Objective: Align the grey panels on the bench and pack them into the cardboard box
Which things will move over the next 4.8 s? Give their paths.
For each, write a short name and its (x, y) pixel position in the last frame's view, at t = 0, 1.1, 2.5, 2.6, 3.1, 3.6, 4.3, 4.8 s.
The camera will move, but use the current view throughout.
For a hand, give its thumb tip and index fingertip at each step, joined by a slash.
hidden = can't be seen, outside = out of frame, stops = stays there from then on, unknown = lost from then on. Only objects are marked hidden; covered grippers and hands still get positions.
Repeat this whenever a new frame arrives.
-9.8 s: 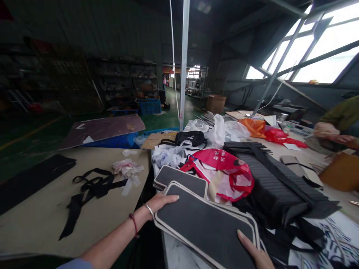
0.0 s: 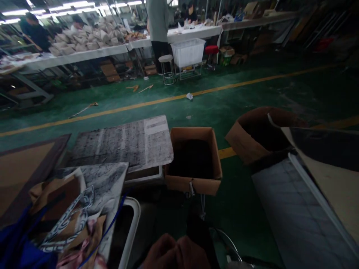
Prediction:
left hand: (178, 257)/(173, 263) (186, 168)/(184, 173) (195, 162)/(186, 162) (195, 163)/(186, 163) (186, 161)/(179, 157) (185, 157)/(186, 149) (191, 152)/(189, 151) (190, 155)/(191, 153)

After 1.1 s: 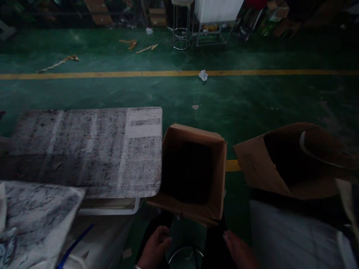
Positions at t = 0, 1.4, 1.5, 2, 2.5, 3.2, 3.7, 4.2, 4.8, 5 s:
bundle of black fabric pieces: (190, 176) (190, 176) (190, 176) (190, 176) (190, 176) (196, 169) (197, 169) (194, 171) (194, 171) (192, 175)
left hand: (173, 238)/(169, 235) (190, 180)/(179, 174) (190, 180)/(179, 175) (179, 175)/(171, 167) (180, 170)/(182, 160) (189, 165)/(186, 162) (186, 167)/(188, 166) (197, 165)/(196, 168) (190, 168)/(188, 171) (191, 171)/(190, 175)

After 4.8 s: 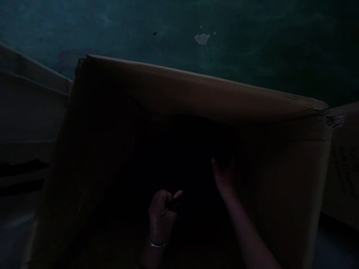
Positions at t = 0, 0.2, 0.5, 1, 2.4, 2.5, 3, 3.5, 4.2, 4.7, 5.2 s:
bundle of black fabric pieces: (190, 183) (183, 194) (190, 209) (191, 237) (190, 180) (190, 180) (191, 173) (190, 185) (192, 175) (187, 166) (182, 164)
stack of dark panels with pale backs: hidden hidden hidden hidden hidden (166, 221) (157, 219) (140, 208) (145, 191) stops
left hand: (177, 193)/(170, 205) (178, 205)/(174, 220) (182, 234)/(180, 253) outside unknown
right hand: (213, 160)/(231, 157) (190, 207)/(194, 186) (198, 252)/(194, 238) outside (156, 204)/(177, 185) (160, 202)/(177, 184) (168, 200)/(178, 186) (175, 233)/(171, 210) (179, 157)/(191, 149) (164, 139)/(181, 140) (147, 141)/(166, 129)

